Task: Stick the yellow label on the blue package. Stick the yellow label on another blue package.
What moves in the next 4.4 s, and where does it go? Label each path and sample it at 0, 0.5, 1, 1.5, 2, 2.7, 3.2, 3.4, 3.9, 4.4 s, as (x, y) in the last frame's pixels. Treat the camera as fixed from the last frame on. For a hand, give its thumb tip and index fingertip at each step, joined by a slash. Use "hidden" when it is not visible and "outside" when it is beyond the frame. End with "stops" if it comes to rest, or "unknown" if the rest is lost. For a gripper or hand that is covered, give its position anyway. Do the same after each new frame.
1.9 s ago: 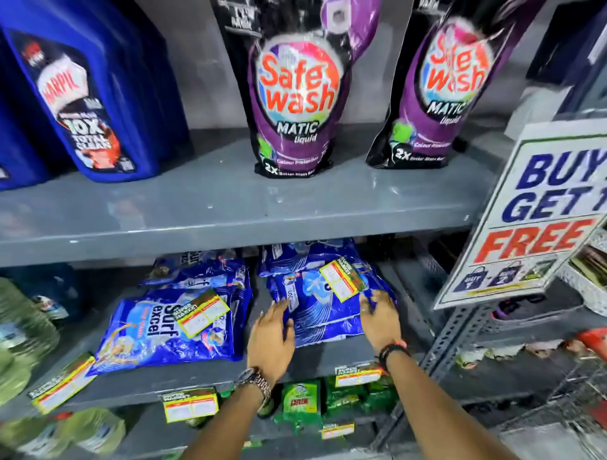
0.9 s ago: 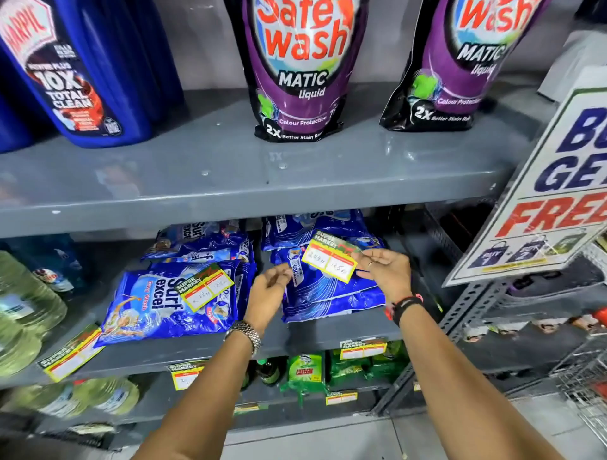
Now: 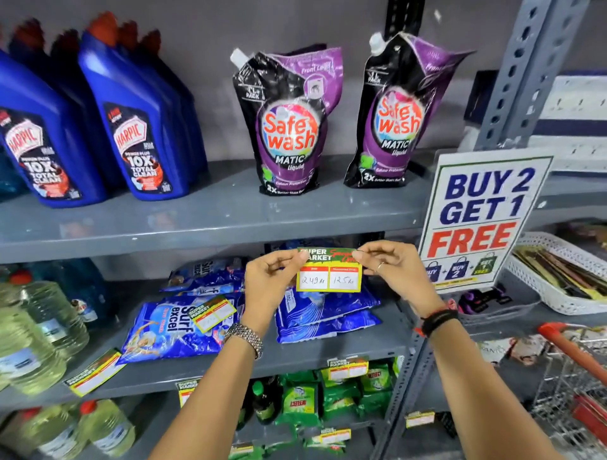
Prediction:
yellow supermarket price label: (329, 270) (347, 239) (342, 239) (343, 236) (343, 242) stops
yellow supermarket price label: (213, 314) (213, 314) (213, 314) (213, 314) (213, 314) (213, 314) (210, 315) (210, 314) (171, 303) (123, 306)
left hand: (305, 257)/(304, 255) (326, 221)/(317, 225) (343, 214)/(329, 186) (329, 215)/(330, 195) (254, 265)/(260, 238) (161, 339)/(170, 333) (153, 330)/(163, 331) (153, 331)/(164, 334) (146, 302)/(157, 306) (100, 296)/(108, 295)
right hand: (355, 255)/(356, 252) (370, 218)/(374, 220) (347, 214)/(360, 186) (366, 215)/(360, 196) (391, 239)/(380, 219) (242, 306)/(239, 299) (212, 303)/(223, 299) (214, 298)/(224, 297) (190, 289)/(190, 286) (148, 286)/(152, 284)

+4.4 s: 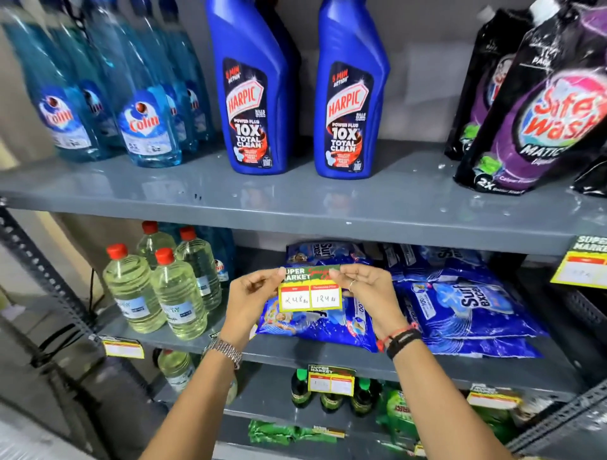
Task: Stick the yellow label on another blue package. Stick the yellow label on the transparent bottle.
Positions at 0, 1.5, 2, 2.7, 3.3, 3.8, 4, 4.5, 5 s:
yellow supermarket price label: (309, 289) (284, 241) (290, 237) stops
yellow supermarket price label: (234, 333) (234, 333) (234, 333) (234, 333) (236, 333) (229, 331) (223, 324) (171, 296) (62, 229)
left hand: (283, 273)/(287, 273) (274, 217)/(283, 188) (258, 212)/(271, 192) (167, 308)/(169, 310) (211, 329)/(209, 340) (197, 328)/(194, 334) (185, 310)/(191, 314) (130, 272)/(136, 277) (20, 199)/(16, 196)
right hand: (330, 273)/(335, 271) (293, 217)/(307, 185) (322, 219)/(306, 187) (333, 263)/(330, 259) (261, 312)/(262, 304) (241, 309)/(245, 306) (223, 297)/(225, 297) (184, 277)/(186, 276) (66, 208)/(68, 212)

